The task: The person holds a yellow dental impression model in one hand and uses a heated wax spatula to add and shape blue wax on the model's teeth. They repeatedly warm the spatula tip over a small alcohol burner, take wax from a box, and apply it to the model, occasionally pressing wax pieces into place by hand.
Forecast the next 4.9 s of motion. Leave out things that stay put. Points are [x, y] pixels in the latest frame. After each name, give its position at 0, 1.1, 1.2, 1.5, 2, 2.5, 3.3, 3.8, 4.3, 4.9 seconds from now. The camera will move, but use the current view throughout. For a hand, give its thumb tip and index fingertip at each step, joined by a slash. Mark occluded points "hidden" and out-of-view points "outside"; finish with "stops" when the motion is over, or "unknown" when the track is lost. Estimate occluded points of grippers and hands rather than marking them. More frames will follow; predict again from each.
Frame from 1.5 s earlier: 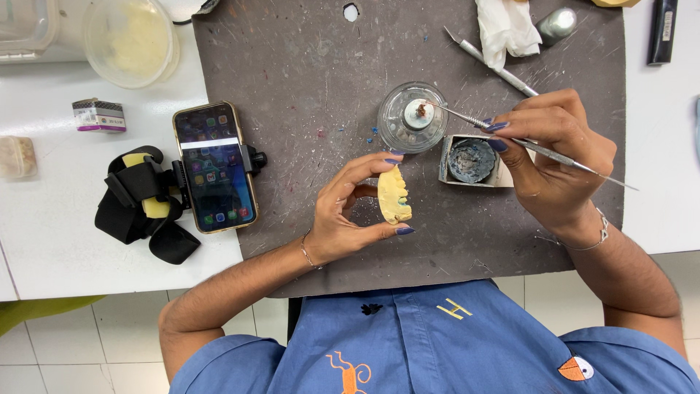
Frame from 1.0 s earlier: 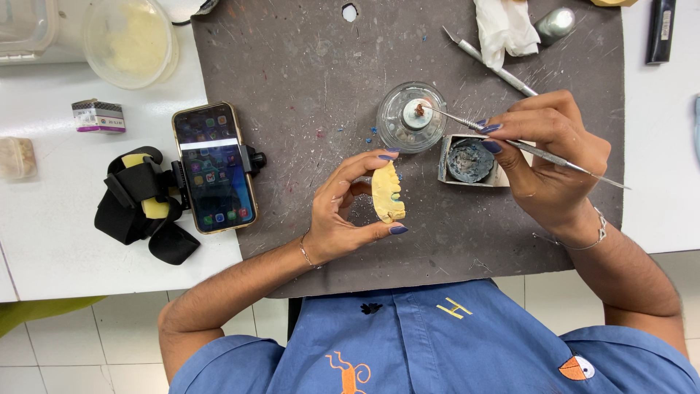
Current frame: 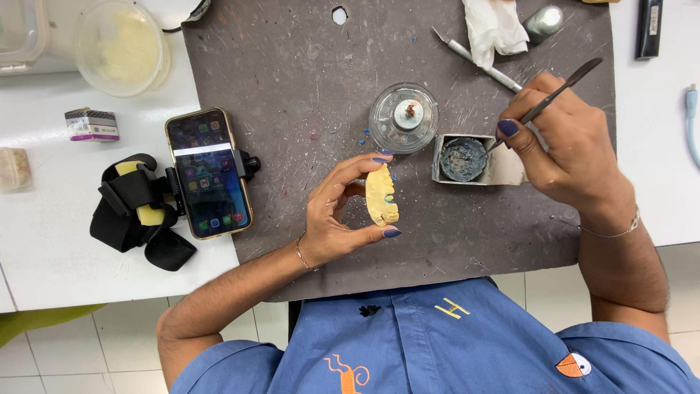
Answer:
yellow dental model: [381, 196] [392, 199] [394, 198] [399, 198] [400, 197] [401, 193] [399, 192] [399, 193] [398, 195] [397, 211]
double-ended metal wax spatula: [542, 105] [532, 81] [531, 78] [549, 104] [545, 111] [533, 172] [530, 177] [529, 176] [535, 180] [544, 127]
left hand: [396, 231]/[379, 165] [402, 231]/[393, 168] [403, 232]/[395, 168] [408, 231]/[401, 168] [408, 229]/[401, 166] [410, 226]/[400, 160] [408, 226]/[400, 159] [408, 225]/[400, 160] [408, 228]/[397, 164] [408, 238]/[395, 186]
right hand: [506, 121]/[512, 130] [497, 101]/[499, 116] [497, 100]/[499, 118] [527, 108]/[510, 110] [517, 113]/[507, 105] [495, 188]/[493, 177] [489, 192]/[485, 180] [489, 194]/[486, 181] [496, 195]/[492, 185] [505, 128]/[514, 116]

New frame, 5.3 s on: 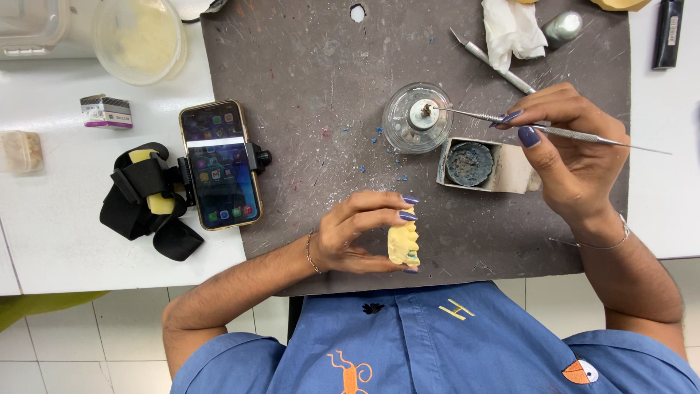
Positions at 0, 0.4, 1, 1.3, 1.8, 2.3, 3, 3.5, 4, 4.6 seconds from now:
yellow dental model: [402, 241] [401, 250] [404, 249] [403, 249] [404, 241] [409, 225] stops
double-ended metal wax spatula: [553, 130] [557, 132] [597, 104] [546, 132] [573, 110] [556, 178] [545, 193] [543, 194] [544, 202] [548, 205]
left hand: [409, 267]/[401, 218] [405, 292]/[405, 220] [406, 288]/[407, 218] [408, 287]/[407, 218] [408, 280]/[406, 210] [415, 260]/[409, 192] [416, 264]/[410, 198] stops
right hand: [524, 131]/[525, 120] [533, 131]/[540, 118] [569, 100]/[555, 123] [505, 127]/[517, 141] [536, 111]/[533, 132] [554, 183]/[534, 174] [533, 204]/[520, 200] [529, 206]/[517, 202] [532, 215]/[519, 212] [536, 218]/[522, 213]

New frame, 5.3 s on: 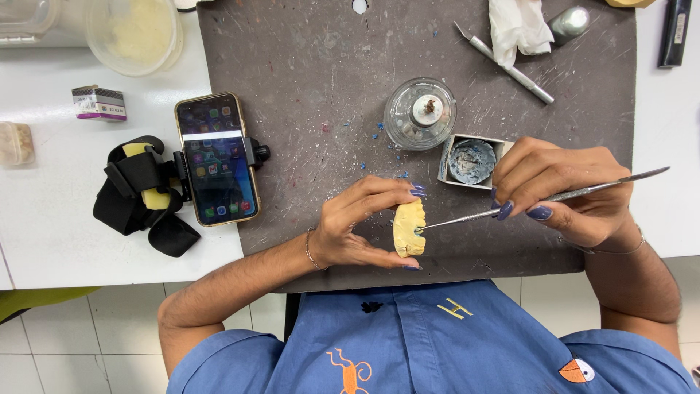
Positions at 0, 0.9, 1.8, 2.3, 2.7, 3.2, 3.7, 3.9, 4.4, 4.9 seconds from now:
yellow dental model: hidden [411, 220] [409, 223] [401, 238] [405, 243] [405, 241] [410, 220] stops
double-ended metal wax spatula: [545, 200] [546, 141] [552, 144] [553, 142] [555, 115] [556, 104] [562, 116] [561, 118] [574, 142] [551, 203]
right hand: [531, 214]/[515, 206] [522, 141]/[536, 131] [515, 141]/[528, 132] [526, 140]/[534, 131] [525, 113]/[531, 131] [526, 106]/[531, 128] [546, 123]/[535, 106] [541, 124]/[533, 107] [561, 153]/[543, 140] [531, 216]/[521, 202]

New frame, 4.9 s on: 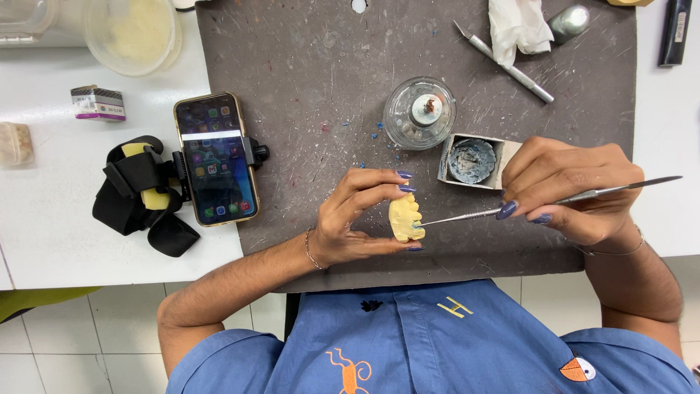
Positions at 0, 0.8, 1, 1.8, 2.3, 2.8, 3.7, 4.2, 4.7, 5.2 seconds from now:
right hand: [530, 215]/[521, 202] [535, 212]/[522, 203] [533, 214]/[522, 205] [532, 222]/[520, 213] [536, 220]/[523, 211] [536, 218]/[525, 209] [529, 223]/[518, 214] [532, 225]/[520, 218] [534, 223]/[521, 216] [539, 221]/[526, 214]

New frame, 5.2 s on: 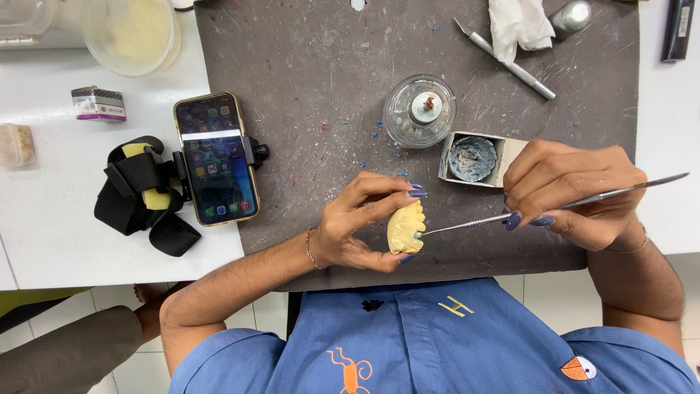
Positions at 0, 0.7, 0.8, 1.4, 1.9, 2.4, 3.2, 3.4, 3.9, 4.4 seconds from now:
yellow dental model: [406, 228] [413, 234] [415, 239] [420, 241] [416, 251] [409, 264] [407, 258] [408, 249] [408, 239] [406, 221]
double-ended metal wax spatula: [555, 206] [556, 132] [551, 138] [552, 140] [559, 136] [572, 126] [573, 110] [589, 120] [565, 118] [561, 188]
left hand: [404, 250]/[410, 201] [409, 260]/[420, 206] [407, 263]/[423, 214] [412, 270]/[434, 225] [410, 280]/[434, 241] [396, 289]/[428, 246] [396, 287]/[427, 241] [398, 278]/[427, 232] [398, 269]/[427, 220] [399, 244]/[424, 205]
right hand: [541, 219]/[527, 211] [521, 133]/[532, 125] [518, 137]/[530, 129] [518, 140]/[527, 133] [527, 138]/[538, 126] [528, 124]/[543, 136] [544, 109]/[543, 127] [589, 113]/[565, 119] [548, 117]/[544, 107] [552, 197]/[541, 190]

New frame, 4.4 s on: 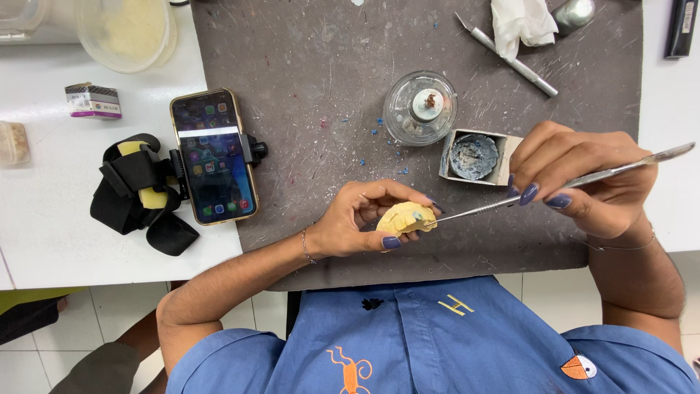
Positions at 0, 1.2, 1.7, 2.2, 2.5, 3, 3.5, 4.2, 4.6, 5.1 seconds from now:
yellow dental model: [406, 219] [406, 220] [405, 218] [405, 218] [405, 219] [404, 216] [404, 217] [410, 228] [421, 247] [418, 239]
double-ended metal wax spatula: [562, 186] [553, 183] [551, 183] [549, 183] [554, 181] [550, 179] [548, 180] [586, 159] [566, 120] [567, 121]
left hand: [399, 243]/[424, 203] [394, 230]/[422, 201] [394, 227]/[421, 199] [395, 227]/[421, 201] [393, 227]/[421, 200] [393, 225]/[421, 198] [394, 226]/[420, 200] [397, 248]/[428, 208] [402, 273]/[437, 227] [404, 275]/[436, 222]
right hand: [553, 195]/[542, 188] [522, 194]/[518, 186] [517, 194]/[516, 186] [517, 195]/[515, 186] [520, 193]/[519, 184] [517, 190]/[515, 182] [517, 192]/[513, 183] [569, 160]/[560, 149] [545, 119]/[544, 109] [544, 121]/[546, 112]

